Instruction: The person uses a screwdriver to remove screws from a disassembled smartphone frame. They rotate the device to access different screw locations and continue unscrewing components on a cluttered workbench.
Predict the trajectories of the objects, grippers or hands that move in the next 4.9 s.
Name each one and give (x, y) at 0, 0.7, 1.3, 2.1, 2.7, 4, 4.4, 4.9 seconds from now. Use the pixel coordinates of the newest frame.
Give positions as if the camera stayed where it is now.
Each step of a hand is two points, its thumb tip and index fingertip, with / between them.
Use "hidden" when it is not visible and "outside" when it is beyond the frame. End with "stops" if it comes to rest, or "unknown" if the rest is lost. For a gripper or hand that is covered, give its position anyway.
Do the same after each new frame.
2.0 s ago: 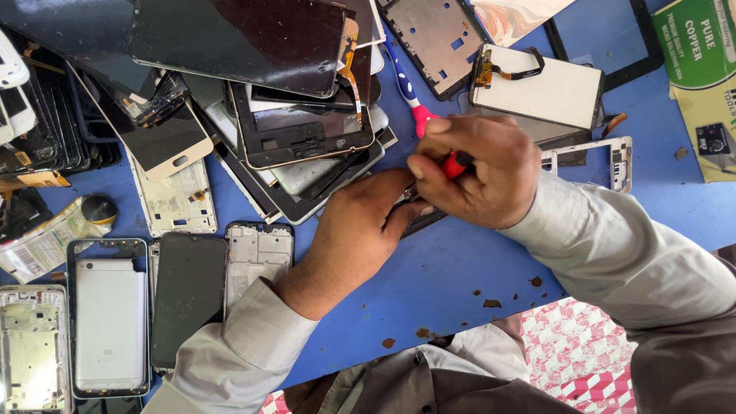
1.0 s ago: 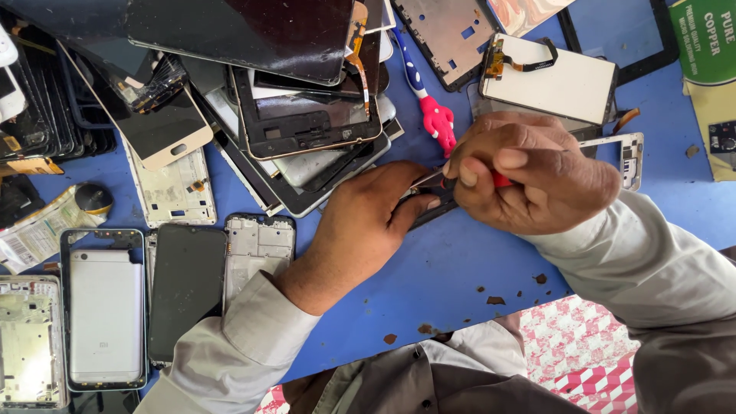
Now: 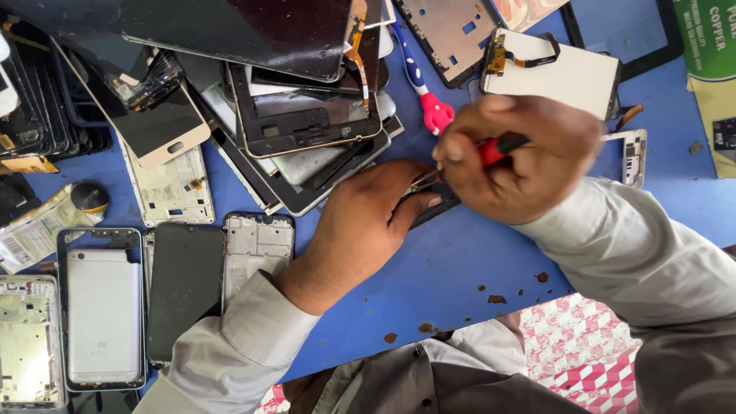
red and black screwdriver: (491, 152) (498, 151) (493, 161) (508, 171) (493, 185) (504, 171) (497, 139) (488, 137)
right hand: (457, 126)/(489, 78) (460, 121)/(502, 72) (454, 137)/(496, 91) (466, 146)/(519, 115) (454, 168)/(510, 157) (469, 141)/(508, 109) (460, 112)/(494, 68) (447, 108)/(477, 100)

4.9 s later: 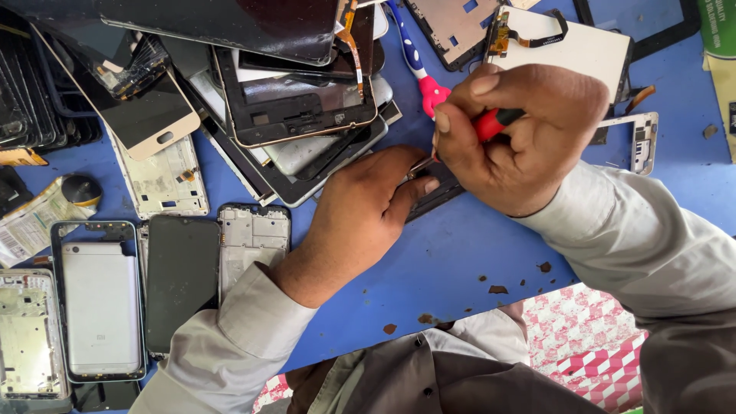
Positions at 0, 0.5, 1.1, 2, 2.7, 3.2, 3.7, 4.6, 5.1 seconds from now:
red and black screwdriver: (488, 125) (497, 137) (489, 149) (499, 134) (516, 127) (534, 139) (531, 158) (525, 146) (527, 150)
left hand: (432, 184)/(424, 162) (425, 187)/(420, 167) (416, 183)/(419, 168) (420, 185)/(418, 172) stops
right hand: (445, 96)/(476, 86) (412, 138)/(398, 134) (407, 154)/(395, 149) (424, 133)/(402, 132) (423, 121)/(405, 119) (439, 130)/(417, 122) (433, 138)/(419, 126) (427, 133)/(417, 132) (430, 132)/(417, 130)

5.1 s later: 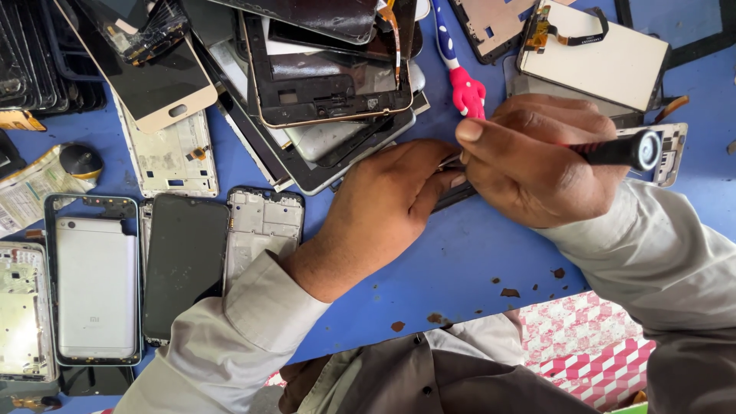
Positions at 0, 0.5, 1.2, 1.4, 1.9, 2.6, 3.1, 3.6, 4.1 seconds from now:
red and black screwdriver: (584, 151) (564, 161) (573, 111) (561, 98) (589, 130) (584, 130) (587, 133) (573, 134) (577, 138)
right hand: (471, 123)/(466, 120) (463, 139)/(467, 130) (475, 96)/(460, 97) (470, 102)/(458, 94) (479, 105)/(470, 104) (482, 106)/(471, 112) (476, 110)/(465, 107) (485, 109)/(459, 109) (474, 117)/(452, 115)

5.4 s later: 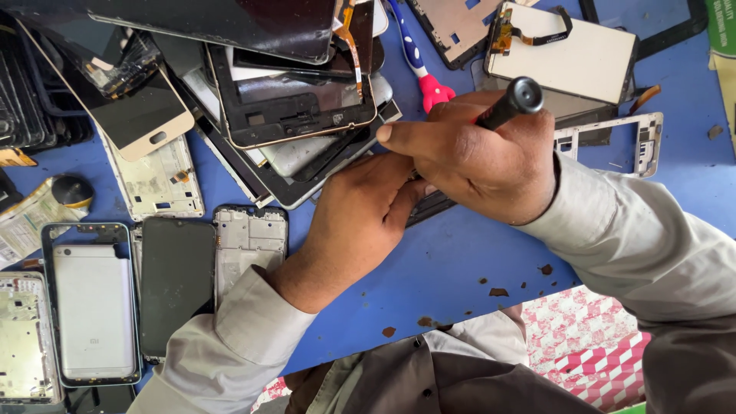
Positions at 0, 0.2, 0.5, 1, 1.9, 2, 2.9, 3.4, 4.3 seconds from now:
red and black screwdriver: (490, 118) (485, 116) (474, 132) (506, 126) (506, 151) (519, 150) (508, 149) (496, 144) (517, 136)
right hand: (413, 140)/(391, 129) (413, 136)/(384, 129) (408, 144)/(379, 135) (430, 121)/(404, 122) (419, 130)/(406, 133) (418, 128)/(407, 131) (426, 124)/(401, 129) (419, 135)/(396, 132) (425, 119)/(403, 121)

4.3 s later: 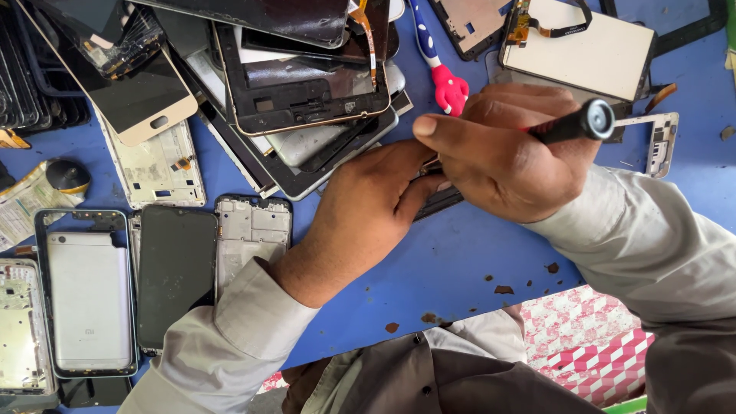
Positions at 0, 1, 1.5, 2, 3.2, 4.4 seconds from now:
red and black screwdriver: (543, 132) (524, 116) (525, 114) (523, 126) (517, 110) (533, 115)
right hand: (444, 111)/(425, 112) (443, 114)/(412, 114) (443, 108)/(412, 112) (441, 114)/(410, 119) (437, 118)/(412, 109) (450, 105)/(424, 106)

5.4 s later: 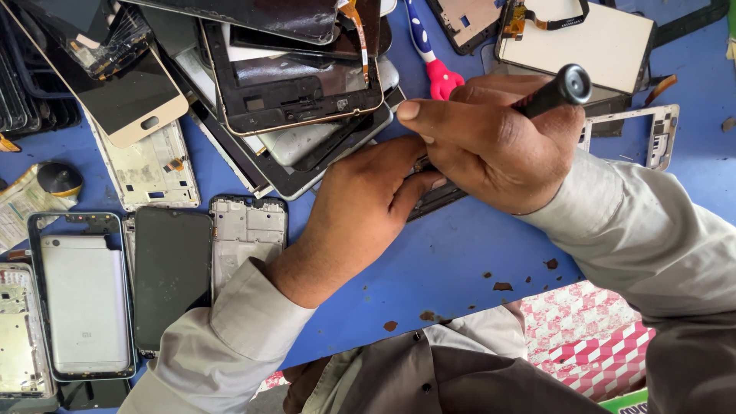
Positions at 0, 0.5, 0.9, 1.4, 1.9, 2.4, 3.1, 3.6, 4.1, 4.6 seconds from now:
red and black screwdriver: (529, 106) (523, 104) (511, 93) (503, 107) (516, 114) (521, 104) (523, 108) (509, 89) (520, 100) (512, 120)
left hand: (439, 180)/(429, 155) (439, 180)/(429, 155) (441, 183)/(426, 165) (428, 181)/(418, 168) (431, 182)/(418, 170) (441, 182)/(425, 166) (437, 181)/(426, 161) (439, 182)/(420, 171) (441, 182)/(427, 161) (433, 182)/(424, 161)
right hand: (428, 107)/(415, 104) (427, 105)/(418, 102) (425, 114)/(408, 103) (417, 124)/(399, 111) (424, 125)/(404, 116) (431, 110)/(411, 109) (435, 111)/(412, 112) (431, 112)/(404, 101) (433, 108)/(412, 102) (433, 123)/(408, 126)

